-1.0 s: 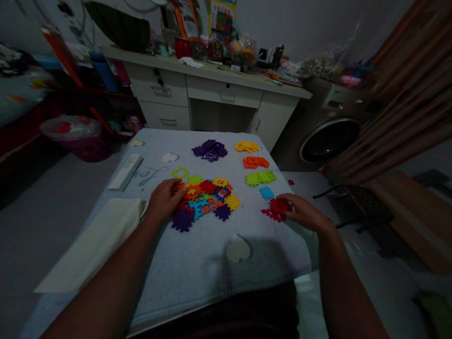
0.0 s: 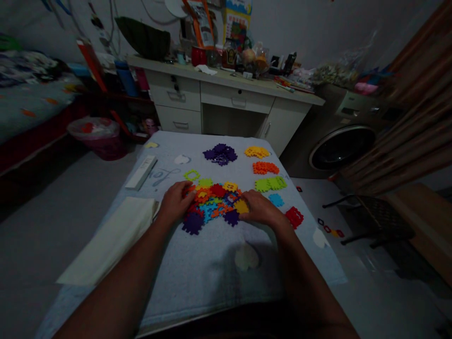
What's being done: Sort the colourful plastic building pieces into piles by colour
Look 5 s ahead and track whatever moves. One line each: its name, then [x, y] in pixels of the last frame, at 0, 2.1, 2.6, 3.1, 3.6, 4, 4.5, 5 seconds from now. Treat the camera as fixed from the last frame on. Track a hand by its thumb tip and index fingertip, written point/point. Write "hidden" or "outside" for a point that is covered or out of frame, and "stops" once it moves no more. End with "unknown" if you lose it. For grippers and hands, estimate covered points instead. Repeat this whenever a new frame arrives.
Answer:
yellow solid square piece: [242, 206] [258, 151] hidden hidden hidden hidden hidden hidden
yellow cut-out square piece: [230, 186] [230, 186] [231, 185] [235, 176] [236, 175] [257, 148] [256, 149] hidden
right hand: [240, 217]/[240, 200] [260, 148]/[259, 148] [233, 192]/[230, 185] [238, 174]/[235, 177] [239, 180]/[236, 173] [257, 151]/[259, 148] [258, 149]/[258, 147] [223, 185]/[221, 180]

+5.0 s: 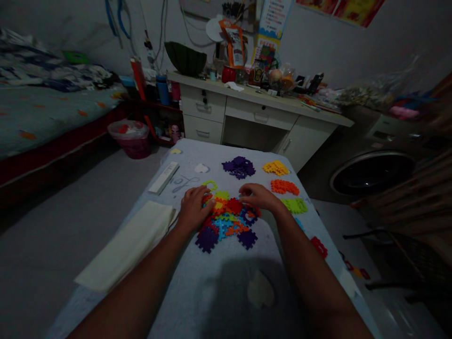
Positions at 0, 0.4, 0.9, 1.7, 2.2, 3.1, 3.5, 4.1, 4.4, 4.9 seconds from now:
red solid square piece: [234, 205] [234, 206] [273, 206] [309, 253] hidden hidden hidden hidden hidden hidden
purple square frame piece: [249, 215] [249, 215] [249, 215] [249, 215] [249, 215] [252, 216] [248, 188] [240, 169] [238, 169] hidden
left hand: [212, 200]/[210, 193] [214, 202]/[212, 194] [214, 202]/[212, 196] [211, 199]/[210, 195] [210, 200]/[210, 196] [200, 195]/[207, 193] stops
right hand: [240, 201]/[239, 195] [235, 215]/[235, 206] [275, 205]/[272, 206] [311, 251]/[306, 249] [261, 226]/[259, 219] [258, 220]/[259, 217] [254, 191]/[256, 188] [242, 170]/[244, 167] [241, 178]/[240, 174] [220, 242]/[217, 220]

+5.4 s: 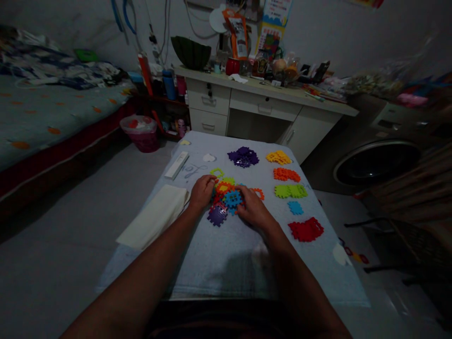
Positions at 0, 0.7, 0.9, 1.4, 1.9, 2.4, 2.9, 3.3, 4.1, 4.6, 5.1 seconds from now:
blue lattice square piece: [233, 199] [278, 195] [299, 200] [299, 207] [303, 208] [303, 208] [303, 208] hidden hidden hidden hidden
blue square frame piece: [251, 199] [251, 199] [251, 199] [251, 199] [251, 199] [251, 198] [265, 206] [291, 203] [290, 206] stops
orange square frame piece: [257, 194] [257, 194] [257, 194] [257, 194] [257, 194] [257, 194] [257, 194] [257, 194] [257, 194] [257, 193] [276, 172]
right hand: [241, 207]/[234, 190] [280, 192]/[276, 187] [302, 197]/[302, 194] [306, 206]/[306, 206] [269, 200]/[266, 200] [257, 205]/[250, 201] [273, 212]/[266, 209] [297, 211]/[291, 208] [271, 202]/[267, 200] [260, 197]/[257, 197] [283, 171]/[281, 168]

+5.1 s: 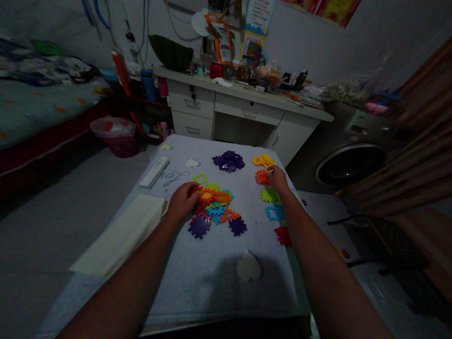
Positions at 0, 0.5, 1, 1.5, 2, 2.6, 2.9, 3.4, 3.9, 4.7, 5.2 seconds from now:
orange triangle piece: [229, 216] [229, 216] [229, 215] [234, 211] [263, 184] [273, 176] [274, 177] hidden hidden hidden hidden
purple solid square piece: [237, 226] [237, 226] [237, 226] [237, 226] [237, 226] [237, 226] [237, 226] [237, 226] [238, 224] [240, 175] [238, 164]
right hand: [268, 174]/[266, 171] [267, 173]/[264, 171] [237, 218]/[238, 214] [242, 214]/[236, 209] [268, 190]/[268, 186] [281, 179]/[279, 178] [282, 178]/[278, 177] [242, 219]/[240, 216] [241, 224]/[238, 218] [245, 179]/[247, 177] [241, 168]/[242, 166]

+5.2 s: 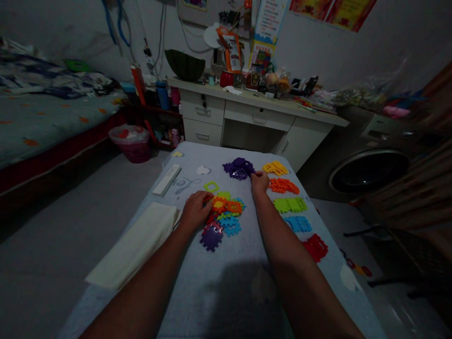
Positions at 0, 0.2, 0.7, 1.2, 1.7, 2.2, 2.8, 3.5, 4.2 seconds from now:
orange lattice square piece: [233, 206] [233, 206] [233, 206] [234, 208] [238, 200] [268, 182] [282, 183] hidden hidden
right hand: [252, 175]/[253, 174] [249, 177]/[250, 174] [246, 187]/[244, 181] [244, 215]/[237, 210] [245, 205]/[242, 204] [276, 181]/[275, 179] [289, 182]/[287, 181] [226, 209]/[225, 199] [226, 208]/[223, 205]

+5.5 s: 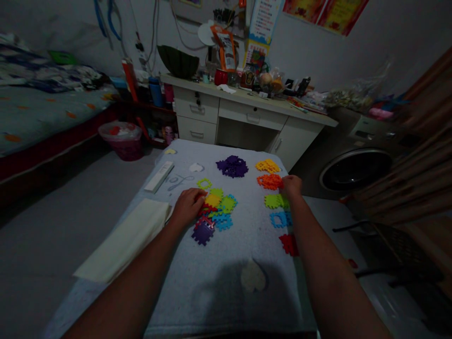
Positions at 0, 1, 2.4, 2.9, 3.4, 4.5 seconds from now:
yellow toothed plastic piece: [212, 200] [214, 200] [266, 164] [269, 164] [269, 164] hidden
lime green square piece: [227, 204] [227, 204] [227, 204] [227, 204] [227, 204] [237, 205]
left hand: [204, 197]/[206, 195] [205, 198]/[207, 196] [208, 199]/[207, 195] [208, 199]/[208, 195] [208, 199]/[207, 195] [210, 207]/[207, 196]
right hand: [282, 179]/[282, 180] [215, 211]/[216, 202] [271, 165]/[268, 162] [272, 161]/[271, 157] [274, 164]/[273, 159] [244, 202]/[241, 199]

